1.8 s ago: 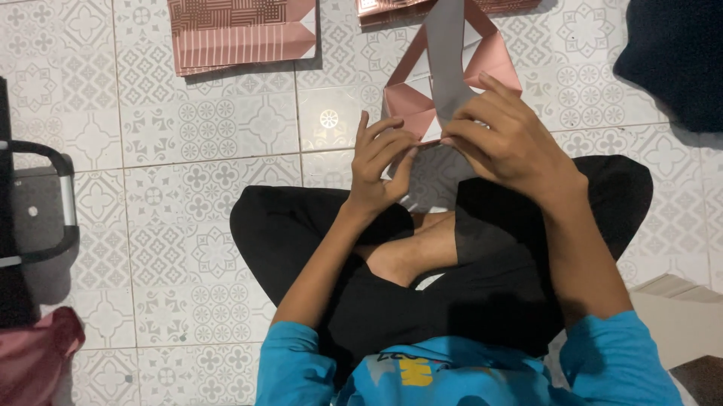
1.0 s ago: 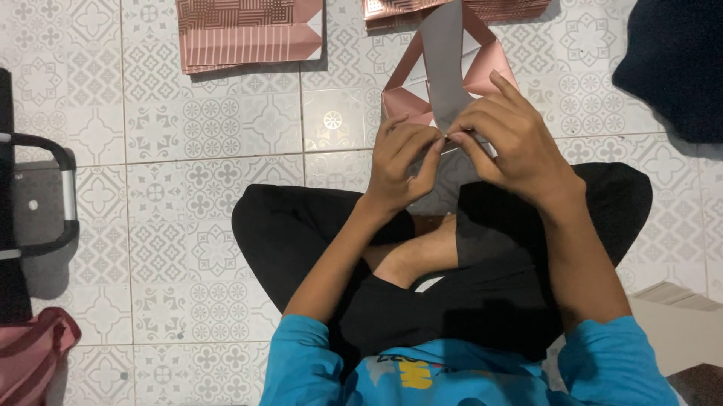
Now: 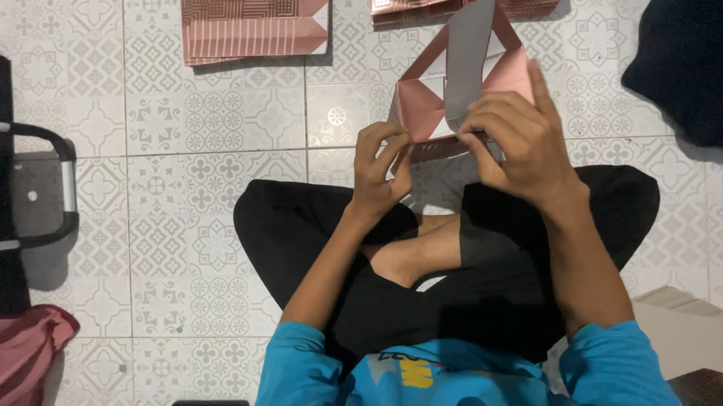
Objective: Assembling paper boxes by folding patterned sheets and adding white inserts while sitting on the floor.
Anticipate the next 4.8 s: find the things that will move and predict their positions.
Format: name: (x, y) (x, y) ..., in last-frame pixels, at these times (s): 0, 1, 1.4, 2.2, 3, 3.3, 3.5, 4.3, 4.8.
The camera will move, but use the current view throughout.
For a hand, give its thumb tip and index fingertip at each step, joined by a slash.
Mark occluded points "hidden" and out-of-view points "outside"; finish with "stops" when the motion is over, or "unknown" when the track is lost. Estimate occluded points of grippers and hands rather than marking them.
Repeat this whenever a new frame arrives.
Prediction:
rose-gold patterned paper bag: (463, 83) (463, 79) (464, 79) (452, 77) (395, 127) (394, 146) (396, 145) (397, 143) (409, 135)
left hand: (407, 151)/(411, 139) (409, 155)/(413, 143) (416, 156)/(419, 145) (431, 163)/(384, 106) (424, 156)/(440, 110) (431, 169)/(447, 113) (437, 175)/(448, 119) (451, 156)/(462, 121) (450, 164)/(441, 122)
right hand: (465, 130)/(462, 131) (443, 130)/(442, 131) (439, 132)/(440, 134) (465, 112)/(474, 116) (469, 101)/(467, 104) (453, 102)/(453, 108) (458, 106)/(457, 113) (467, 101)/(463, 112) (476, 94)/(473, 101)

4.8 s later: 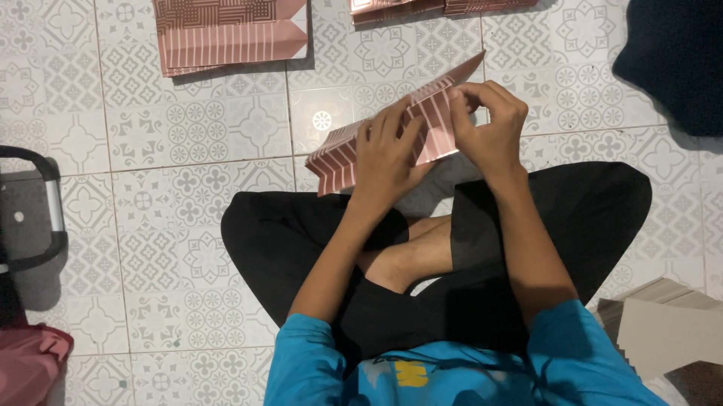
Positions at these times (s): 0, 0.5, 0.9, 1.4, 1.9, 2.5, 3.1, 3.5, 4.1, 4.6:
rose-gold patterned paper bag: (391, 133) (368, 132) (371, 133) (370, 136) (374, 149) (372, 138) (374, 157) (386, 116) (400, 79) (368, 125)
left hand: (434, 160)/(422, 119) (414, 152)/(402, 90) (413, 154)/(397, 84) (405, 154)/(401, 89) (409, 149)/(417, 106) (394, 136)/(405, 117) (404, 144)/(407, 122) (427, 165)/(421, 110) (386, 141)/(387, 144) (392, 156)/(371, 136)
right hand: (455, 88)/(453, 96) (426, 123)/(428, 129) (423, 123)/(423, 124) (410, 149)/(420, 125) (421, 139)/(427, 129) (424, 139)/(420, 132) (421, 142)/(419, 128) (466, 99)/(460, 106) (504, 81)/(489, 79) (524, 74)/(480, 78)

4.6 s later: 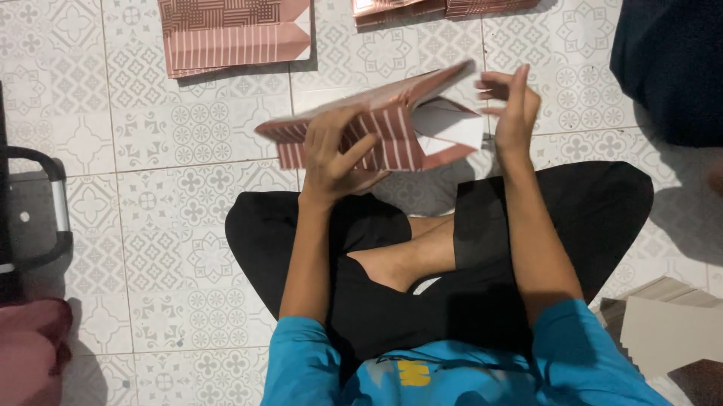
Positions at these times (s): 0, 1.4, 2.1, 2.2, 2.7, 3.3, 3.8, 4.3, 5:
rose-gold patterned paper bag: (371, 124) (375, 141) (366, 132) (367, 131) (367, 134) (371, 149) (366, 136) (431, 63) (424, 68)
left hand: (394, 155)/(374, 135) (423, 165)/(430, 114) (414, 147)/(392, 100) (411, 150)/(389, 99) (414, 153)/(394, 104) (409, 156)/(416, 113) (398, 141)/(409, 116) (391, 123)/(333, 84) (374, 113)/(380, 96)
right hand: (525, 72)/(481, 77) (433, 110)/(437, 109) (420, 125)/(420, 127) (419, 126)/(417, 128) (419, 131)/(415, 132) (424, 142)/(427, 133) (416, 143)/(414, 140) (496, 81)/(486, 71) (477, 80)/(470, 69)

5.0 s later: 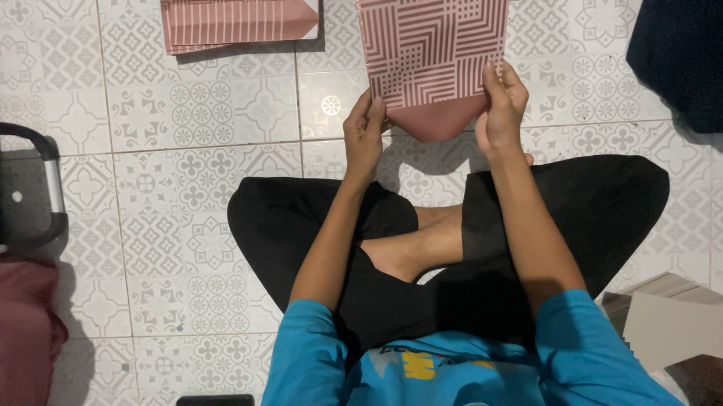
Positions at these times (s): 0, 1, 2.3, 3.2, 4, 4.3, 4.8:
rose-gold patterned paper bag: (435, 54) (422, 55) (378, 84) (381, 91) stops
left hand: (380, 102)/(387, 83) (368, 96)/(362, 82) (360, 162)/(362, 121) (358, 123)/(352, 124) (371, 122)/(372, 96) (370, 126)/(366, 93) (375, 124)/(367, 92)
right hand: (490, 70)/(483, 57) (469, 79)/(472, 67) (409, 171)/(391, 117) (414, 123)/(412, 112) (408, 119)/(398, 96) (389, 123)/(394, 91) (399, 108)/(396, 79)

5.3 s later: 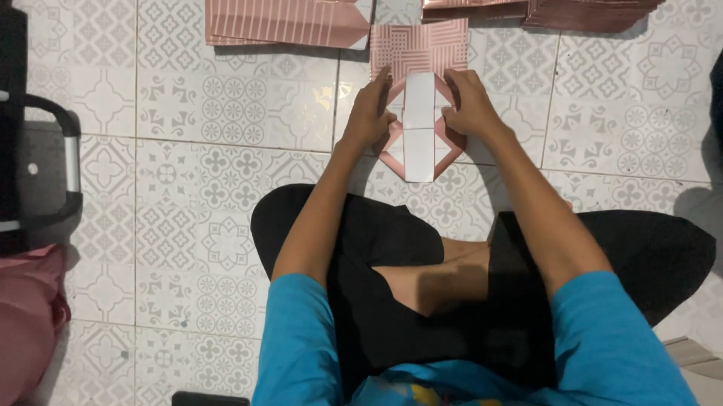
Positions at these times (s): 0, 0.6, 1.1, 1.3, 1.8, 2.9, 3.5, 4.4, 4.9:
rose-gold patterned paper bag: (419, 95) (426, 74) (427, 81) (426, 79) (429, 79) (437, 79) stops
left hand: (388, 119)/(388, 69) (418, 119)/(432, 70) (398, 101)/(402, 81) (395, 103)/(400, 88) (411, 132)/(411, 94) (413, 124)/(410, 109) (401, 149)/(404, 127) (406, 153)/(421, 125) (407, 162)/(414, 134)
right hand: (451, 108)/(445, 73) (458, 88)/(453, 78) (459, 94)/(451, 63) (458, 94)/(448, 60) (446, 109)/(445, 101) (408, 135)/(404, 98) (452, 133)/(466, 97) (452, 142)/(449, 127) (446, 177)/(446, 136)

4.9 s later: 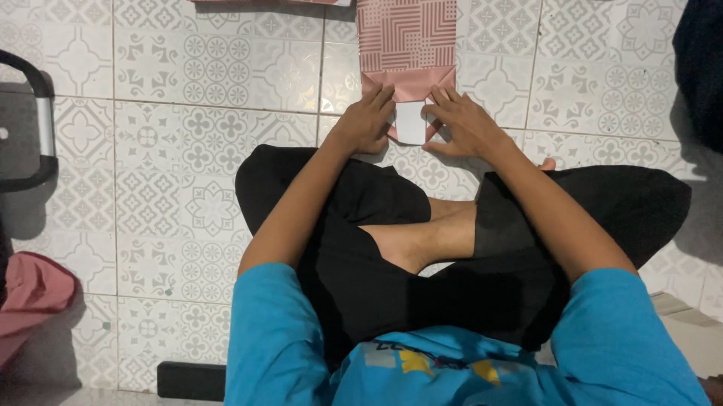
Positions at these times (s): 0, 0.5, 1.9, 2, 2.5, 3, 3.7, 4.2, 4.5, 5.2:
rose-gold patterned paper bag: (408, 54) (405, 48) (405, 53) (403, 50) (400, 49) (397, 46) (393, 36) (400, 6) (360, 36) outside
left hand: (383, 137)/(389, 108) (384, 128)/(385, 115) (393, 107)/(391, 94) (392, 107)/(389, 94) (379, 111)/(385, 99) (374, 114)/(383, 90) (366, 106)/(387, 80) (402, 96)/(405, 75) (369, 97)/(362, 90) outside
right hand: (421, 148)/(419, 108) (434, 124)/(431, 109) (410, 116)/(401, 89) (408, 115)/(403, 88) (378, 121)/(401, 76) (419, 114)/(459, 40) (437, 92)/(446, 75) (422, 84)/(430, 78) (418, 91)/(425, 67) outside

